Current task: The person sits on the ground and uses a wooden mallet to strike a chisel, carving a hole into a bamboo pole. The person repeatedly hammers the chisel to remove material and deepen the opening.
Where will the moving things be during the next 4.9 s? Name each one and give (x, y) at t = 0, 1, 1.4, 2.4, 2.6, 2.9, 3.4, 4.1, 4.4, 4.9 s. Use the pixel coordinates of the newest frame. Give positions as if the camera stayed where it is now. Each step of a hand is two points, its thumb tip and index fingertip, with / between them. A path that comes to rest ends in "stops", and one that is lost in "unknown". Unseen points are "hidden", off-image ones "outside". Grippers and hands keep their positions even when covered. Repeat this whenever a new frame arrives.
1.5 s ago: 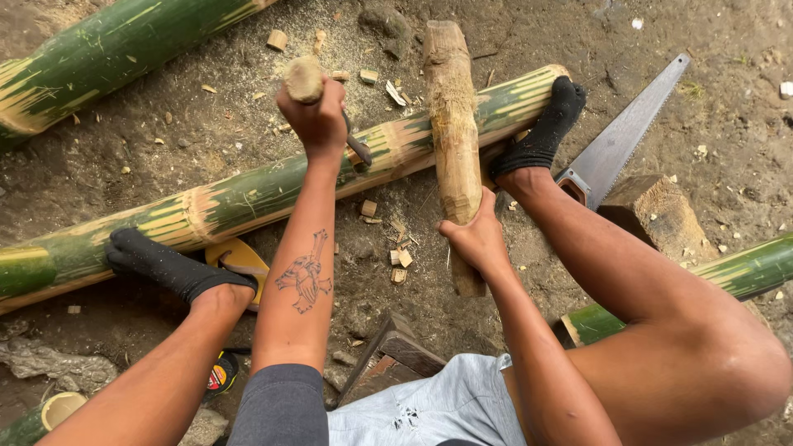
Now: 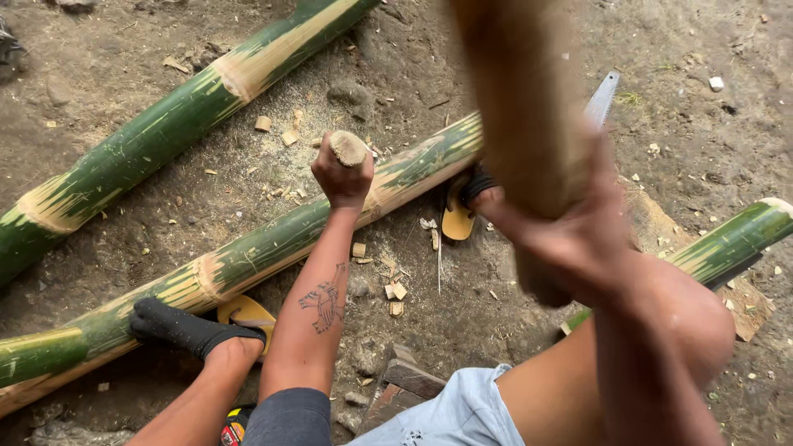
wooden log mallet: (527, 118) (540, 115) (411, 136) (419, 193) (419, 195) (413, 185) (418, 192) (415, 184) (417, 187) (408, 184)
wooden-handled chisel: (348, 161) (358, 156) (357, 154) (365, 167) (366, 181) (348, 182) (343, 200) (366, 190) (330, 148) (353, 154)
left hand: (361, 143)/(350, 135) (371, 140)/(355, 131) (375, 140)/(354, 131) (382, 148)/(365, 147) (391, 175)/(375, 155) (359, 164)/(343, 170) (363, 165)/(345, 170) (381, 164)/(356, 168) (351, 121)/(331, 124) (377, 134)/(350, 126)
right hand: (500, 210)/(551, 112) (474, 214)/(519, 142) (444, 242)/(467, 162) (424, 253)/(452, 205) stops

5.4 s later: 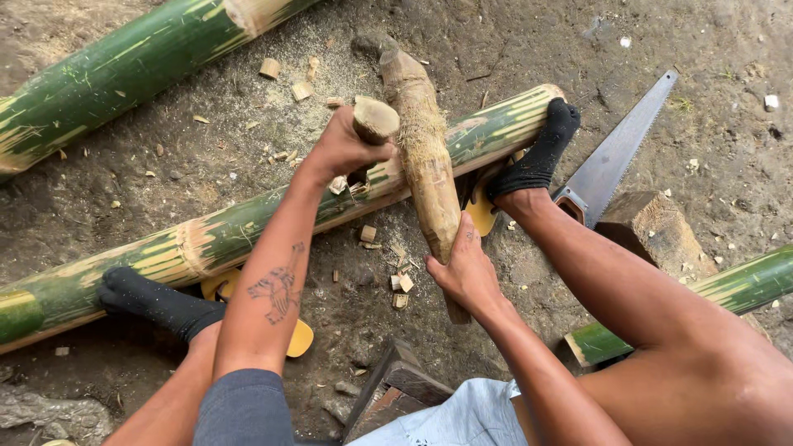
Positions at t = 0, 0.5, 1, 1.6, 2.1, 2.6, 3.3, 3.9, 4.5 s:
wooden log mallet: (430, 180) (434, 181) (439, 179) (446, 180) (484, 164) (650, 161) (427, 159) (428, 180) (452, 199)
wooden-handled chisel: (368, 142) (345, 120) (319, 138) (329, 136) (351, 156) (364, 166) (380, 164) (373, 171) (335, 197)
left hand: (394, 148)/(397, 134) (355, 98)/(319, 71) (329, 102)/(328, 104) (334, 101)/(338, 103) (369, 137)/(360, 124) (383, 156)/(377, 146) (393, 168)/(386, 144) (385, 156)/(382, 153) (331, 158)/(318, 164)
right hand: (429, 261)/(469, 212) (437, 258)/(476, 206) (440, 253)/(475, 212) (439, 255)/(478, 216) (464, 285)/(525, 186) (536, 272)/(644, 185) (469, 288)/(496, 214) (449, 288)/(482, 208) (446, 285)/(475, 228)

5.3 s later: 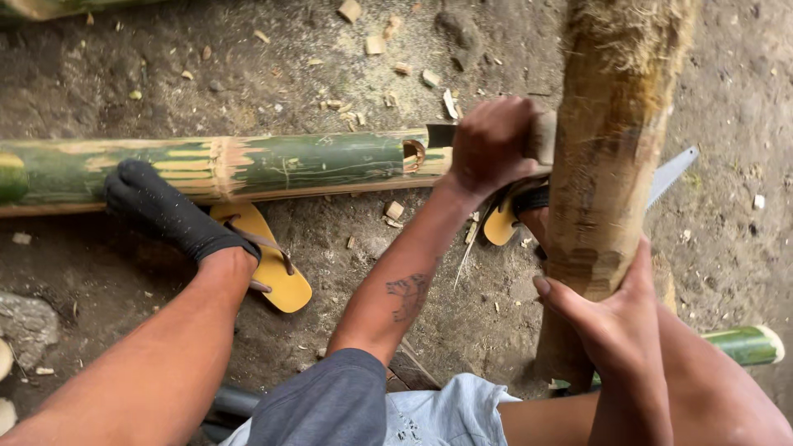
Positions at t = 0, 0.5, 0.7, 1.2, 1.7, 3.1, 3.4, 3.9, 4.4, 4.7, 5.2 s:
wooden log mallet: (605, 161) (597, 156) (601, 160) (607, 160) (630, 155) (675, 154) (702, 201) (549, 141) (635, 170) (580, 166) (467, 175)
wooden-handled chisel: (496, 136) (489, 136) (489, 136) (486, 131) (484, 115) (461, 124) (467, 117) (472, 117) (421, 98) (460, 95) (320, 120)
left hand: (528, 122)/(524, 118) (530, 123)/(522, 114) (530, 122)/(520, 112) (529, 114)/(519, 103) (531, 95)/(510, 85) (500, 95)/(481, 87) (498, 88)/(482, 82) (498, 87)/(484, 80) (453, 106)/(459, 64) (497, 119)/(496, 65) (324, 79)/(322, 77)
right hand: (545, 281)/(598, 220) (539, 275)/(590, 218) (539, 279)/(590, 222) (542, 284)/(598, 226) (550, 292)/(617, 232) (548, 254)/(575, 209) (515, 247)/(538, 195) (515, 250)/(574, 179) (551, 278)/(604, 231) (519, 273)/(563, 226) (462, 258)/(496, 207)

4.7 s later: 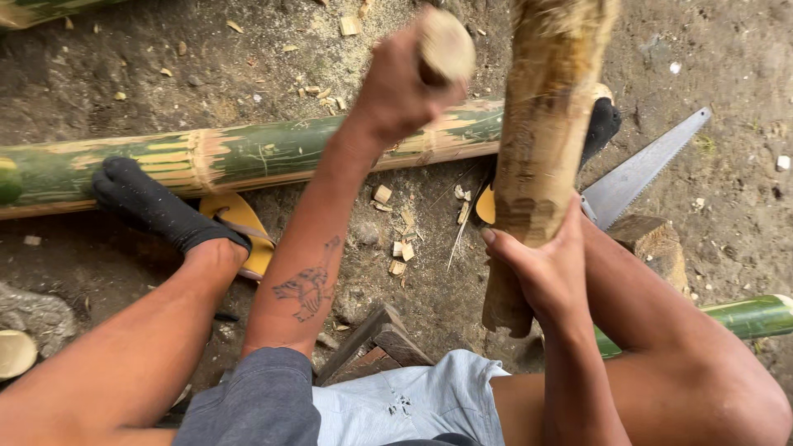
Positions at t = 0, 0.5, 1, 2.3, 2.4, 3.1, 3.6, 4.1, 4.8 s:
wooden log mallet: (543, 130) (449, 157) (448, 156) (164, 69) (228, 47) hidden hidden (107, 80) (189, 32)
wooden-handled chisel: (428, 74) (297, 106) (293, 110) (329, 117) (328, 119) (337, 131) hidden hidden (328, 132)
left hand: (465, 94)/(458, 42) (298, 68)/(295, 66) (281, 74)/(285, 83) (331, 80)/(334, 84) (332, 93)/(332, 93) (343, 110)/(338, 101) (329, 104)/(325, 86) (313, 100)/(323, 84) (349, 103)/(342, 96)
right hand: (492, 239)/(535, 192) (449, 237)/(481, 187) (449, 239)/(483, 188) (400, 224)/(326, 33) (365, 211)/outside unknown

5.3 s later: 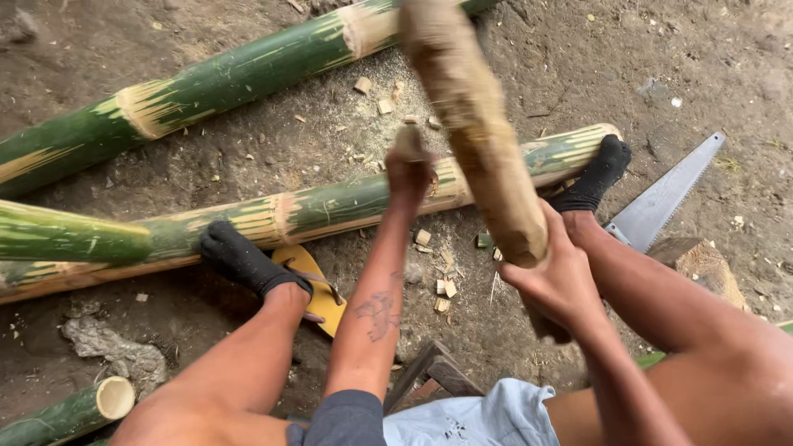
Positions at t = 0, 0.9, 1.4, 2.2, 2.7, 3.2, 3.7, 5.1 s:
wooden log mallet: (486, 155) (491, 174) (485, 177) (510, 127) (405, 87) (391, 88) (404, 114) (506, 147)
wooden-handled chisel: (410, 151) (359, 131) (373, 122) (371, 134) (376, 146) (378, 144) (381, 144) (372, 134)
left hand: (423, 141)/(428, 141) (353, 114)/(346, 116) (387, 103)/(381, 98) (378, 117)/(369, 105) (393, 120)/(385, 104) (390, 117)/(402, 137) (402, 121)/(401, 128) (371, 105)/(369, 105)
right hand: (501, 265)/(538, 194) (476, 248)/(506, 218) (473, 247)/(507, 214) (513, 231)/(550, 150) (492, 209)/(485, 90) (475, 201)/(474, 99) (477, 204)/(474, 116) (498, 234)/(520, 181)

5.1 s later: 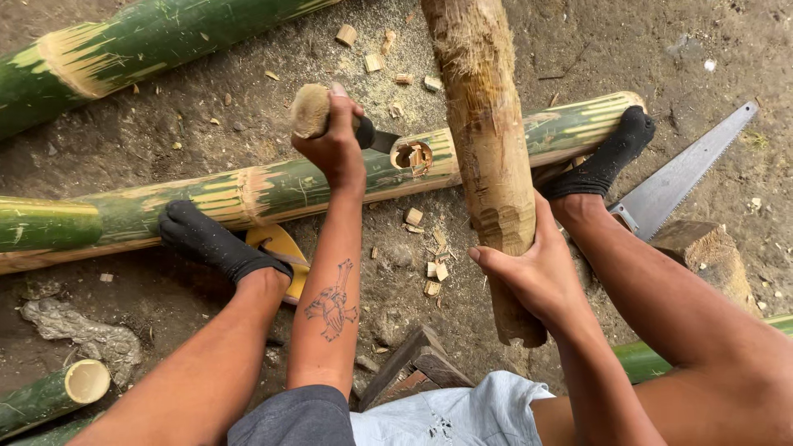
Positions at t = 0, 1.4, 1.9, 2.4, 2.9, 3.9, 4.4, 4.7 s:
wooden log mallet: (492, 149) (376, 109) (538, 178) (561, 182) (616, 160) (517, 163) (457, 173) (457, 163)
wooden-handled chisel: (343, 126) (363, 116) (347, 99) (434, 105) (435, 114) (315, 105) (329, 140) (331, 150)
left hand: (338, 93)/(338, 93) (393, 95)/(377, 97) (364, 68)/(359, 76) (464, 102)/(463, 86) (468, 121)/(460, 98) (323, 88)/(307, 67) (319, 118)/(317, 116) (317, 123)/(319, 133)
right hand: (477, 253)/(509, 187) (453, 235)/(467, 135) (504, 284)/(549, 217) (520, 277)/(564, 211) (529, 259)/(609, 194) (493, 253)/(531, 198) (460, 247)/(491, 199) (460, 245)/(493, 197)

